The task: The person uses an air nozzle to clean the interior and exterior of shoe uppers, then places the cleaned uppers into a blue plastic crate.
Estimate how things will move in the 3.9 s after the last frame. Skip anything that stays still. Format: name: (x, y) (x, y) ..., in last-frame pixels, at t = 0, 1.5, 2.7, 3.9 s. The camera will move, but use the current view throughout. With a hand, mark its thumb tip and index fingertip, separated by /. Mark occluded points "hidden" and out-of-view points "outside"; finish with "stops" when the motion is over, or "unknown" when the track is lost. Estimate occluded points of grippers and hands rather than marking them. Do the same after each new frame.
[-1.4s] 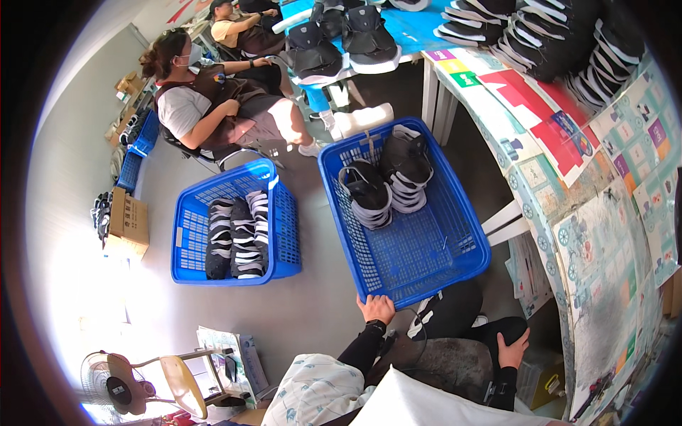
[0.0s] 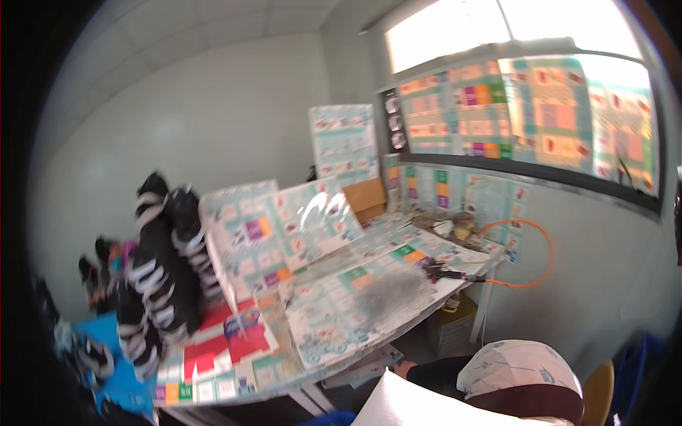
right hand: (395, 389)/(390, 370) outside (300, 369)/(291, 365) (254, 375)/(246, 370)

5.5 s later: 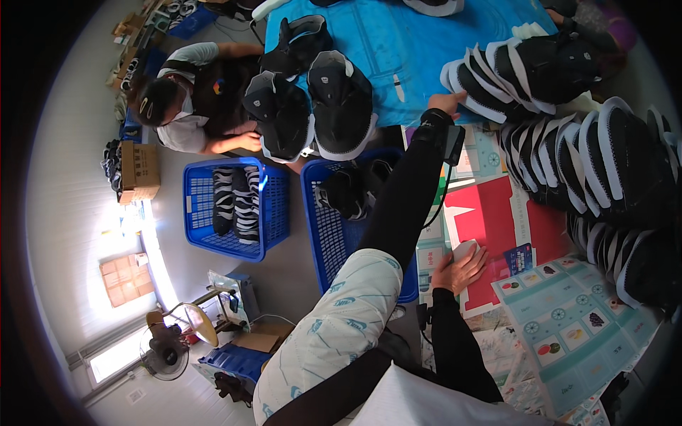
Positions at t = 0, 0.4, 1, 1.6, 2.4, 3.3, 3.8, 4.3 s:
tall stack of black shoe uppers with pale edging: (517, 75) (500, 70) (508, 69) (451, 112) (419, 224) (483, 240) (466, 262) (467, 286)
left hand: (466, 87)/(460, 99) (445, 101)/(442, 93) (461, 89)/(461, 85) (402, 166)/(403, 151) (352, 220)/(358, 208) (410, 236)/(404, 237) (401, 252)/(394, 252) (331, 288)/(332, 286)
right hand: (453, 251)/(478, 241) (440, 250)/(465, 238) (443, 253)/(472, 243) (446, 254)/(474, 244) (490, 225)/(473, 205) (523, 268)/(525, 251) (496, 299)/(512, 285) (457, 347)/(475, 333)

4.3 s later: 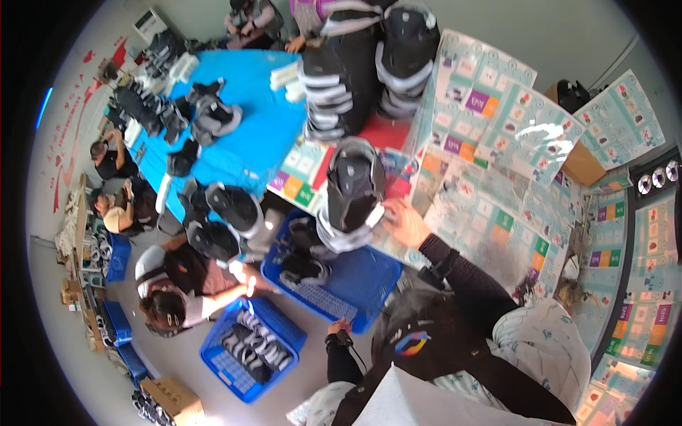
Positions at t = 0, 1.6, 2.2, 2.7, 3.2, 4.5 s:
short stack of black shoe uppers: (350, 18) outside outside outside (337, 172) (421, 232)
left hand: (345, 312)/(346, 312) (344, 14)/(350, 15) (343, 13)/(352, 13) (285, 7)/outside (327, 225)/(331, 210) (390, 214)/(389, 206)
right hand: (386, 218)/(385, 202) (479, 234)/(478, 231) (478, 232)/(478, 231) (467, 221)/(466, 218) (423, 168)/(413, 137) (450, 252)/(456, 237)

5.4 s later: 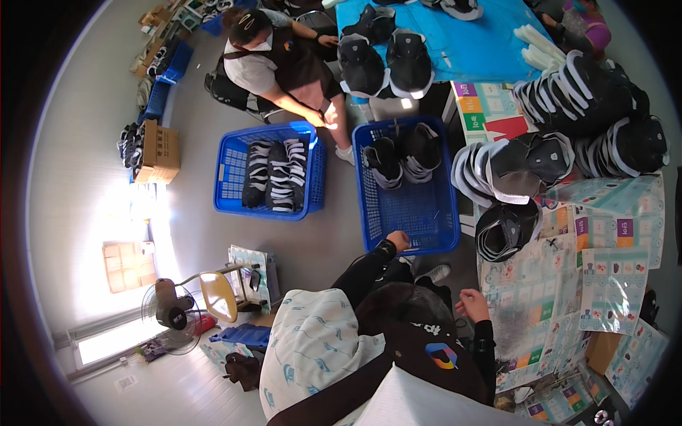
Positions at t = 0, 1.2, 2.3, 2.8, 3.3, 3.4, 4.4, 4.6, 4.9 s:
left hand: (411, 245)/(407, 238) (386, 290)/(379, 298) (407, 257)/(407, 253) (402, 259)/(402, 255) (421, 265)/(423, 255) (422, 267)/(425, 256) (387, 242)/(393, 230) (387, 243)/(392, 228) (422, 255)/(425, 245)
right hand: (462, 291)/(461, 289) (430, 339)/(433, 340) (445, 305)/(463, 300) (445, 301)/(467, 295) stops

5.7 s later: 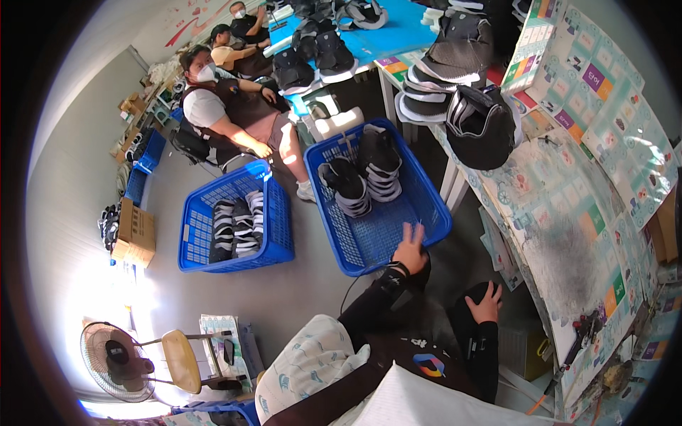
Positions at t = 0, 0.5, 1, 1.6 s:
left hand: (416, 248)/(411, 222) (377, 263)/(375, 256) (375, 268)/(374, 264) (374, 269)/(375, 265)

